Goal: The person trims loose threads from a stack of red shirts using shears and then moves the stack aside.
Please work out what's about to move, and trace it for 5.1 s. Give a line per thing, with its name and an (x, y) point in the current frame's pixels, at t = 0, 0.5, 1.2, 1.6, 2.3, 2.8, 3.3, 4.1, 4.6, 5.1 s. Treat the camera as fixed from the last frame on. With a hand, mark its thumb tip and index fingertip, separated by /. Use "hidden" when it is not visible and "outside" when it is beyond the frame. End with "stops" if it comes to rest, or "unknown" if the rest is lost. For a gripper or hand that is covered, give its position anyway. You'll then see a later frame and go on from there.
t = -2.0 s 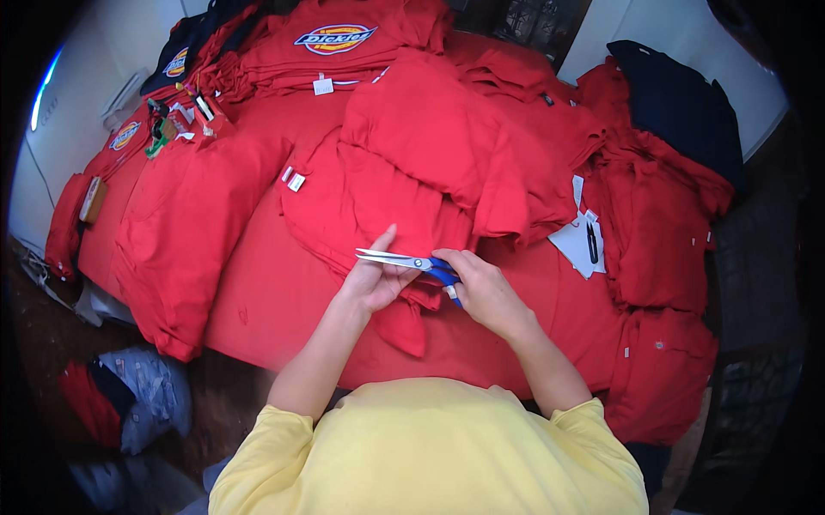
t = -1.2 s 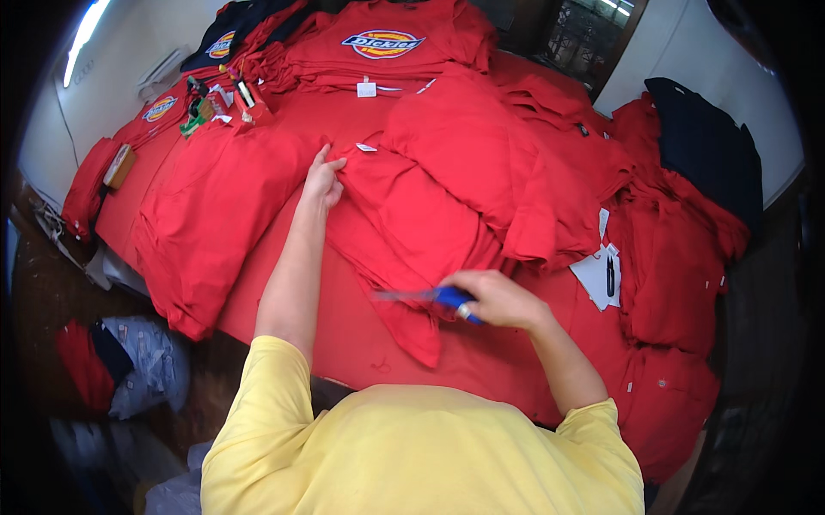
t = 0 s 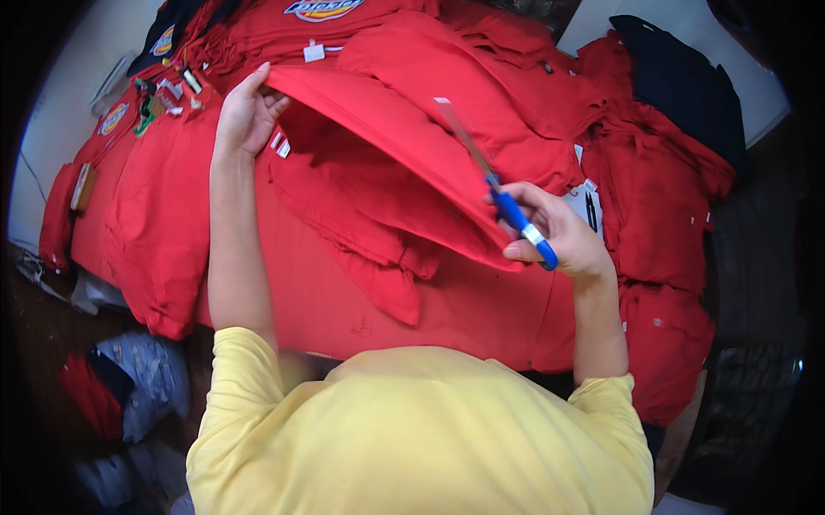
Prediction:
blue-handled shears: (496, 191) (408, 142) (449, 263) (444, 253) (442, 248) (436, 245) (434, 241) (448, 260) (444, 263) (441, 251)
red shirt: (400, 139) (454, 118) stops
red shirt: (355, 200) (355, 200) (401, 171) (392, 170) (393, 164) (391, 164) (387, 160) (392, 167) (391, 167) (385, 165)
left hand: (261, 68)/(276, 70) (309, 152)/(317, 154) (407, 205)/(410, 195) (412, 221)/(412, 209) (416, 229)/(415, 205) (405, 216)/(402, 195) (406, 223)/(404, 197) (397, 222)/(403, 206) (403, 223)/(401, 201) (397, 212)/(400, 196)
right hand: (502, 249)/(491, 193) (416, 169)/(408, 148) (456, 305)/(470, 262) (456, 293)/(463, 251) (457, 288)/(459, 246) (452, 288)/(457, 244) (452, 282)/(449, 248) (464, 300)/(472, 257) (460, 302)/(461, 265) (458, 291)/(459, 251)

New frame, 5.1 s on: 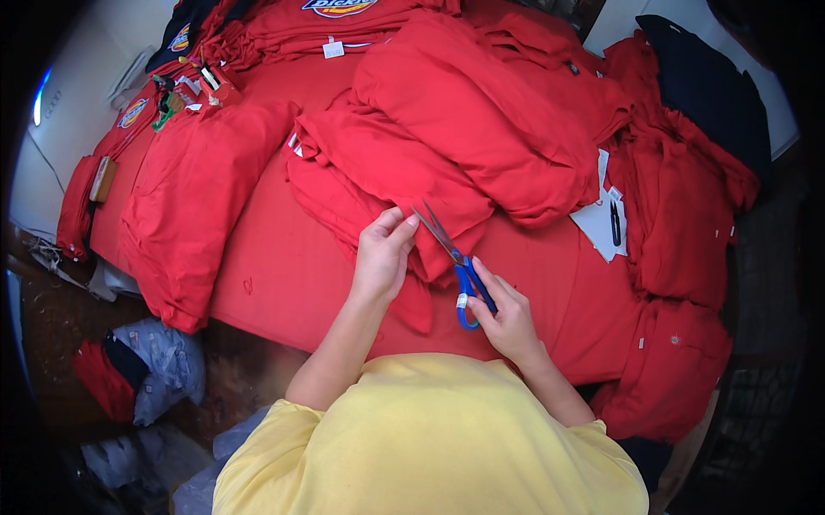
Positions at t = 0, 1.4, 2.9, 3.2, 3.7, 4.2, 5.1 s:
blue-handled shears: (459, 259) (435, 230) (456, 208) (431, 251) (456, 235) (629, 173) (459, 244)
red shirt: (400, 173) (401, 172) (386, 176) (403, 175) (408, 174) (483, 109) (476, 117)
left hand: (415, 217)/(419, 201) (409, 214)/(403, 181) (423, 219)/(420, 215) (320, 153)/(332, 161) (311, 135)/(311, 134) (405, 32)/(401, 17) (292, 158)/(290, 152)
right hand: (473, 300)/(477, 259) (457, 266)/(455, 227) (456, 257)/(467, 207) (453, 287)/(450, 240) (448, 275)/(462, 237) (610, 176)/(617, 165) (466, 295)/(460, 242)

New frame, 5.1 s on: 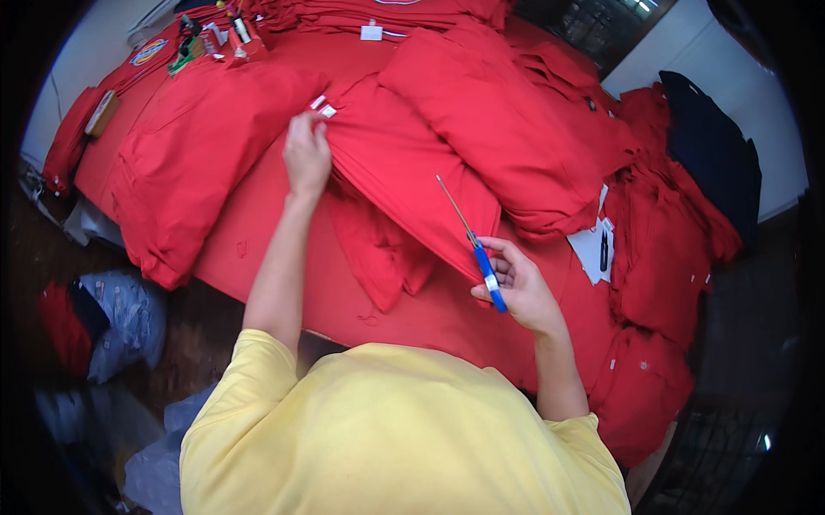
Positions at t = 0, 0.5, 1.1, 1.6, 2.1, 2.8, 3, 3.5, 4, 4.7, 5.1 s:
blue-handled shears: (474, 242) (449, 257) (465, 255) (463, 255) (462, 254) (451, 251) (485, 255) (476, 281) (486, 263) (521, 277) (620, 215)
red shirt: (406, 174) (385, 177) (397, 180) (393, 179) (392, 177) (396, 176) (398, 184) (401, 185) (402, 183) (406, 182) (465, 94)
left hand: (320, 125)/(319, 118) (287, 145)/(277, 132) (334, 136)/(310, 120) (237, 292)/(204, 289) (314, 166)/(280, 147) (388, 332)/(362, 293) (307, 331)/(270, 316) (430, 287)/(411, 294) (435, 282)/(437, 265) (271, 132)/(289, 125) (301, 14)/(310, 10)
right hand: (474, 291)/(474, 241) (444, 291)/(450, 260) (458, 290)/(465, 261) (456, 289)/(464, 261) (458, 288)/(464, 259) (455, 286)/(454, 256) (491, 284)/(493, 254) (491, 304)/(495, 276) (474, 302)/(485, 266) (517, 310)/(524, 280) (615, 216)/(615, 209)

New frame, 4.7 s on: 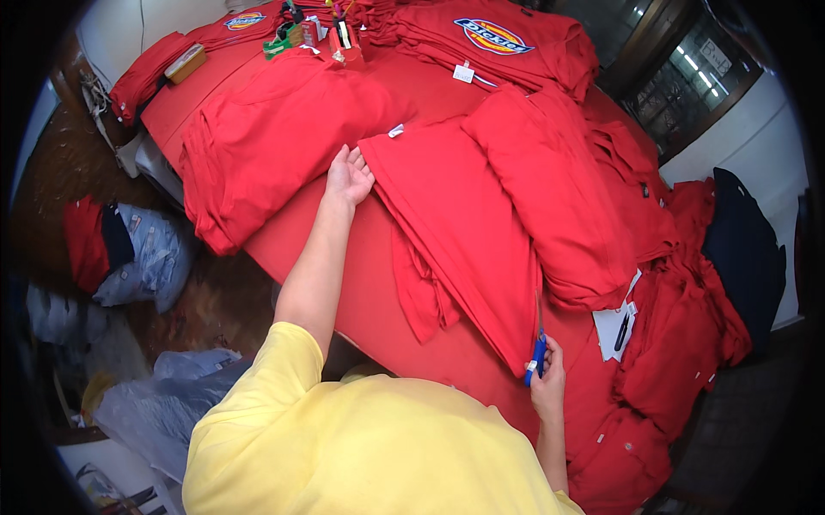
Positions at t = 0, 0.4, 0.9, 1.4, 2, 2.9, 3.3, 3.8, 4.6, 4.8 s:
blue-handled shears: (540, 336) (642, 299) (459, 282) (487, 319) (507, 311) (505, 306) (523, 301) (541, 330) (630, 297) (495, 301)
red shirt: (462, 225) (533, 159) (546, 193) (546, 193) (546, 193) (546, 193) (546, 193) (546, 193) hidden hidden
red shirt: hidden (452, 206) (453, 190) (458, 194) (460, 202) (461, 206) (469, 222) (467, 238) (543, 177) (545, 191)
left hand: (350, 143)/(368, 142) (405, 44)/(413, 42) (444, 217)/(421, 224) (429, 156)/(423, 169) (434, 175)/(446, 180) (443, 238)/(443, 254) (483, 321)/(482, 319) (383, 144)/(405, 143) (470, 61)/(476, 51) (415, 146)/(401, 150)
right hand: (529, 364)/(542, 339) (637, 300)/(639, 293) (452, 315)/(472, 285) (476, 352)/(492, 323) (487, 339)/(507, 315) (483, 335)/(505, 308) (489, 324)/(522, 303) (517, 358)/(541, 333) (628, 293)/(630, 288) (480, 326)/(509, 301)

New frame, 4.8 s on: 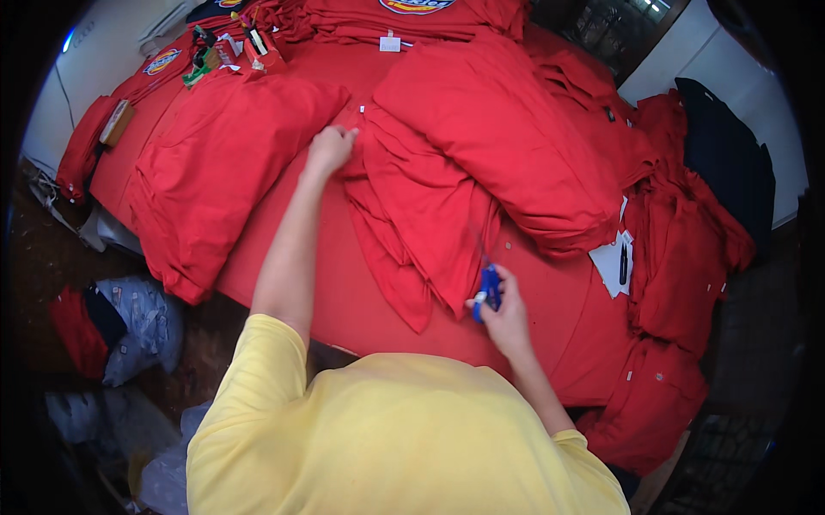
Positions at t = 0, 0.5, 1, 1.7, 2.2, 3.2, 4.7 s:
blue-handled shears: (487, 268) (466, 271) (478, 275) (508, 269) (481, 230) (422, 219) (406, 196)
red shirt: (428, 200) (415, 197) (414, 195) (418, 190) (411, 180) (420, 183) (421, 182)
left hand: (363, 130)/(350, 138) (329, 127)/(318, 136) (408, 243)/(391, 253) (378, 178)/(386, 185) (446, 258)/(451, 253) (375, 185)/(381, 170) (376, 167)/(378, 149)
right hand: (479, 298)/(502, 265) (456, 314)/(470, 277) (477, 308)/(483, 277) (502, 301)/(511, 273) (459, 275)/(483, 236) (438, 257)/(443, 217) (424, 230)/(426, 201)

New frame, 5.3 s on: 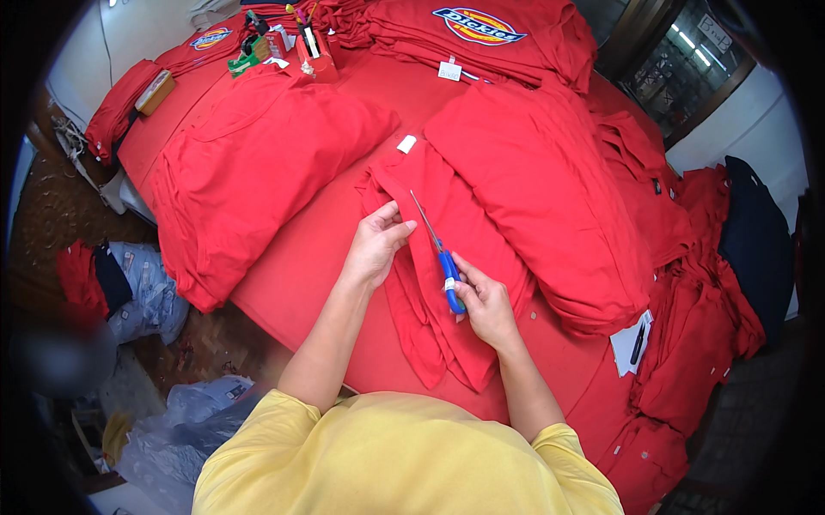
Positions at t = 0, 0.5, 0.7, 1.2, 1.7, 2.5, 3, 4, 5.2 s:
blue-handled shears: (440, 247) (433, 235) (430, 229) (480, 290) (673, 290) (553, 196) (465, 325) (483, 347) (465, 341)
red shirt: (456, 238) (456, 236) (455, 236) (449, 243) (555, 226) (568, 248) stops
red shirt: hidden hidden hidden hidden (433, 274) (441, 277) (442, 285) (450, 339) (443, 311)
left hand: (414, 224)/(415, 197) (403, 202)/(406, 181) (407, 205)/(411, 183) (382, 197)/(374, 189) (423, 56)/(427, 57) (437, 376)/(427, 373) (451, 345)/(433, 338) outside outside
right hand: (453, 285)/(455, 256) (447, 272)/(450, 243) (444, 265)/(446, 235) (480, 333)/(495, 285) (630, 305)/(659, 277) (544, 227)/(563, 198) (470, 357)/(471, 318) (482, 375)/(483, 330) (464, 386)/(464, 336)

